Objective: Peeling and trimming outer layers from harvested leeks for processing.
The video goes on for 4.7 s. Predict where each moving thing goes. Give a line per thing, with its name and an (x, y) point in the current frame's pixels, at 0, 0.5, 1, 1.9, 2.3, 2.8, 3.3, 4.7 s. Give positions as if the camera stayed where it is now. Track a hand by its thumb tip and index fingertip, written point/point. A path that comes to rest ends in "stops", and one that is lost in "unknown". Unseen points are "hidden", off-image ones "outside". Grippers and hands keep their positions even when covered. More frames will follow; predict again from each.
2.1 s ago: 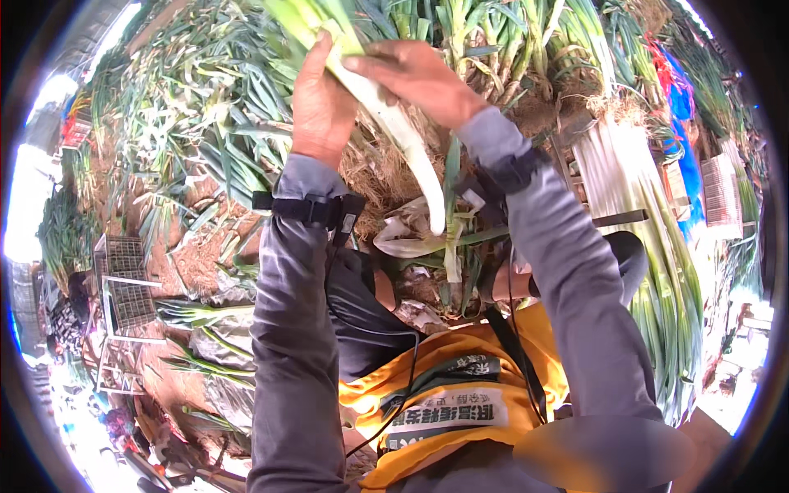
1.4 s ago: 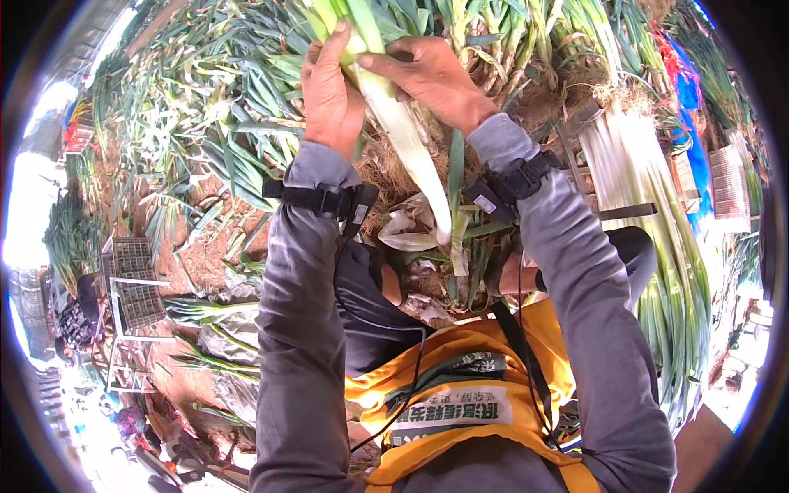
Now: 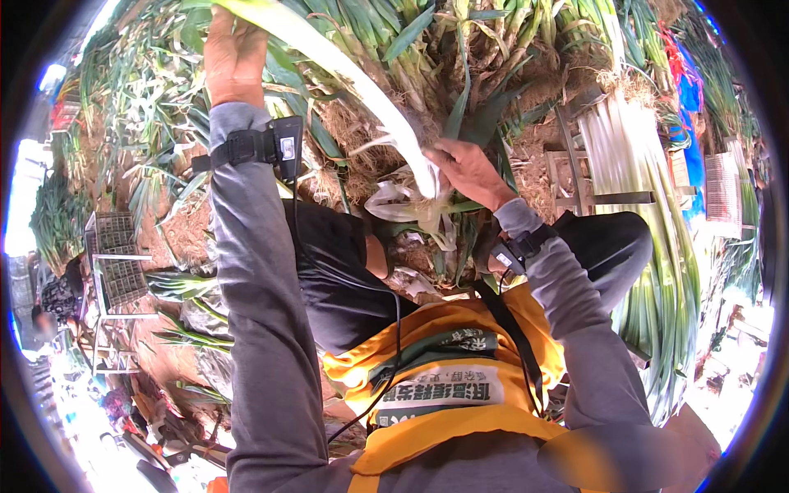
leek with long white stalk: (318, 52) (298, 58) (340, 29) (341, 53) (326, 65) (315, 63) (320, 51) (327, 36)
green outer leek leaf with pale sheath: hidden hidden hidden (454, 52) (475, 138) (508, 160) (538, 150) (538, 150)
left hand: (217, 9)/outside (218, 14)/(235, 4) outside outside (291, 12)/(288, 5) (251, 25)/(257, 26) (243, 25)/(267, 19) outside
right hand: (431, 157)/(431, 158) (432, 180)/(432, 174) (395, 48)/(406, 35) (455, 62)/(451, 67) (483, 148)/(483, 153) (513, 173)/(511, 185) (422, 171)/(435, 142) (423, 139)/(411, 125)

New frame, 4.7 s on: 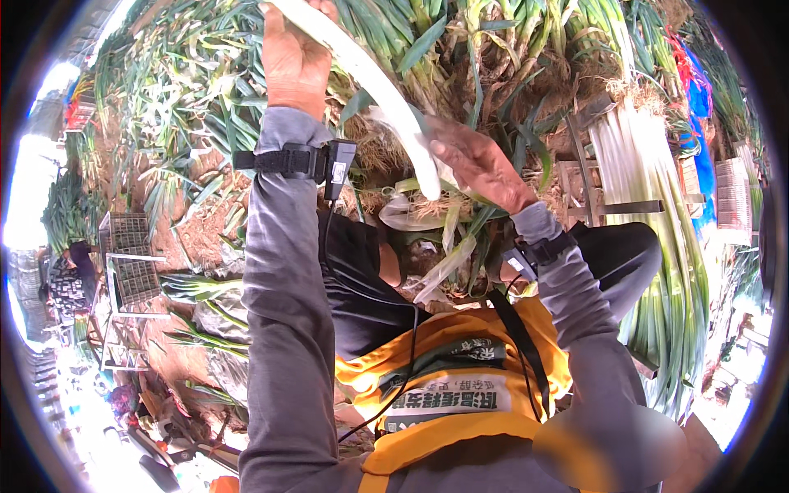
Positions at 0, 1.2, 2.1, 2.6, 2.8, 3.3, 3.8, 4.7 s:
leek with long white stalk: (341, 52) (323, 58) (334, 67) (331, 70) (329, 73) (309, 68) (328, 67) (355, 45)
left hand: (266, 4)/outside (229, 21)/(264, 7) (248, 17)/outside (235, 21)/outside (236, 18)/outside (208, 27)/outside (238, 14)/(259, 6) (322, 6)/(327, 6)
right hand: (436, 153)/(424, 139) (420, 144)/(417, 143) (436, 142)/(430, 148) (432, 149)/(425, 165) (429, 158)/(427, 174) (449, 157)/(450, 142) (397, 142)/(402, 137) (418, 145)/(414, 129)

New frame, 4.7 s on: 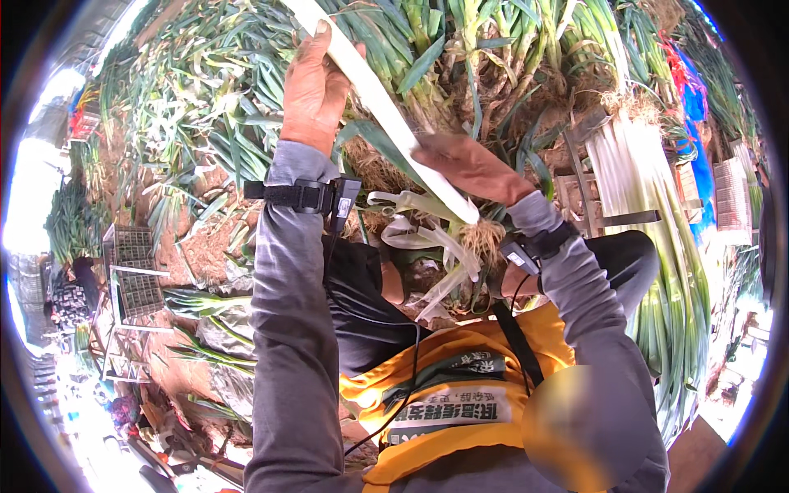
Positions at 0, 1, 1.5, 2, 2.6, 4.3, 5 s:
leek with long white stalk: (355, 68) (334, 81) (351, 74) (326, 94) (323, 96) (323, 108) (324, 96)
left hand: (322, 29)/(327, 29) (275, 34)/(280, 35) (252, 59)/(261, 55) (230, 61)/(244, 54) (216, 59)/(233, 48) (214, 65)/(237, 38) (234, 53)/(259, 46)
right hand: (417, 165)/(413, 149) (487, 201)/(500, 182) (659, 187)/(652, 179) (581, 176)/(583, 157) (454, 178)/(463, 163) (443, 190)/(439, 199) (426, 207)/(437, 178)

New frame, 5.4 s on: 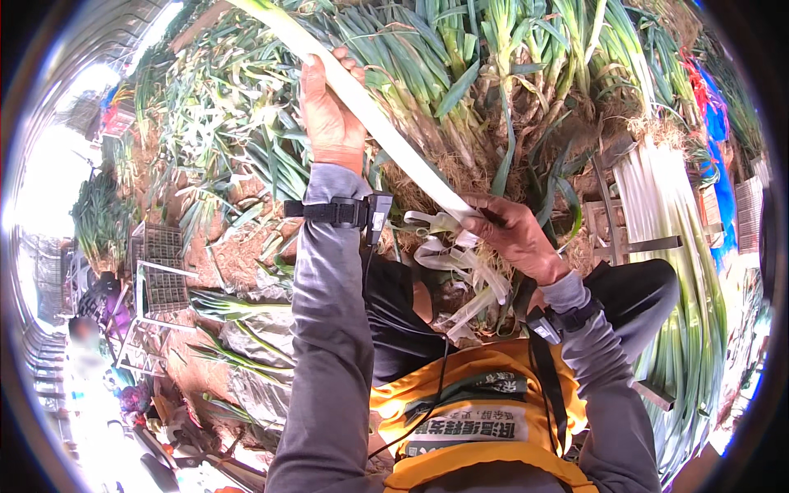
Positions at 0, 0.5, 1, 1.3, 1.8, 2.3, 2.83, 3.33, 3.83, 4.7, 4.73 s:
leek with long white stalk: (351, 96) (374, 115) (387, 130) (388, 130) (372, 105) (369, 114) (355, 109) (393, 86) (415, 105) (404, 114) (404, 115)
left hand: (310, 62)/(326, 52) (322, 57)/(343, 52) (334, 54)/(355, 53) (335, 51)/(347, 50) (337, 59)/(345, 54) (304, 58)/(306, 57) (295, 77)/(306, 74) (365, 65)/(363, 62) (375, 60)/(367, 57) (348, 58)/(368, 55) (346, 58)/(366, 55)
right hand: (467, 222)/(458, 203) (455, 239)/(461, 226) (456, 247)/(467, 231) (460, 236)/(465, 217) (453, 235)/(456, 222) (480, 257)/(482, 227) (557, 182)/(553, 175) (470, 181)/(487, 135) (452, 159)/(455, 140) (467, 149)/(466, 141) (468, 150)/(468, 142)

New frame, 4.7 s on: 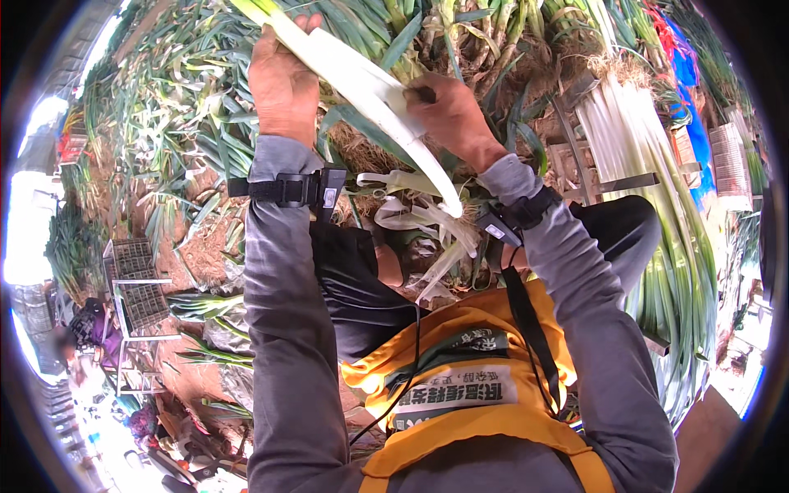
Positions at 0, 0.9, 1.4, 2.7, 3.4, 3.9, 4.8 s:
leek with long white stalk: (335, 74) (317, 90) (314, 89) (339, 78) (315, 77) (314, 73) (290, 86)
left hand: (266, 28)/(288, 21) (227, 36)/(245, 26) (233, 39)/(248, 36) (294, 19)/(304, 9) (271, 25)/(267, 27) (242, 25)/(243, 25) (206, 48)/(230, 25)
right hand: (410, 100)/(409, 92) (387, 156)/(389, 135) (390, 158)/(389, 148) (382, 138)/(382, 128) (398, 188)/(397, 175) (417, 136)/(417, 122) (428, 161)/(425, 165)

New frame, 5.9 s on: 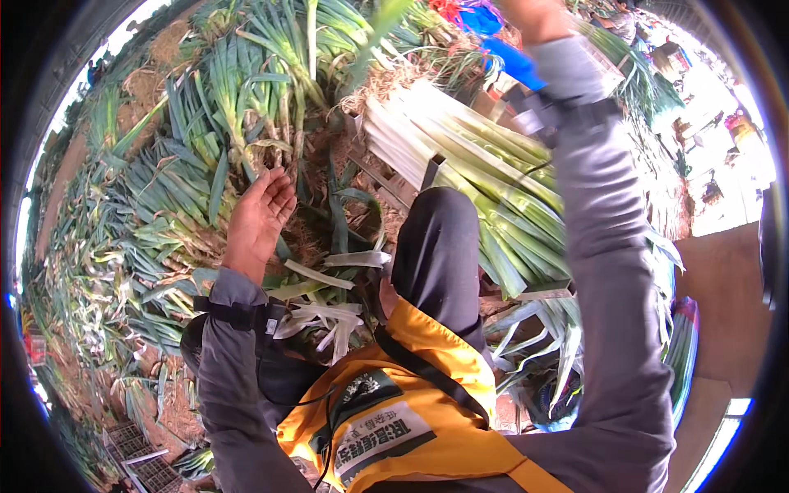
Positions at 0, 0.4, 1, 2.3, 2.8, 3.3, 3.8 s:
leek with long white stalk: (499, 6) (485, 79) (479, 160) hidden hidden hidden hidden
left hand: (260, 176)/(277, 172) (301, 169)/(310, 171) (364, 128)/(363, 126) (399, 119)/(398, 106) (245, 158)/(271, 155) (108, 276)/(116, 266) (118, 290)/(124, 272)
right hand: outside (492, 89)/(500, 76) (509, 184)/(514, 170) (523, 190)/(516, 174) (283, 148)/(266, 123) (220, 242)/(226, 228) (240, 209)/(240, 192)

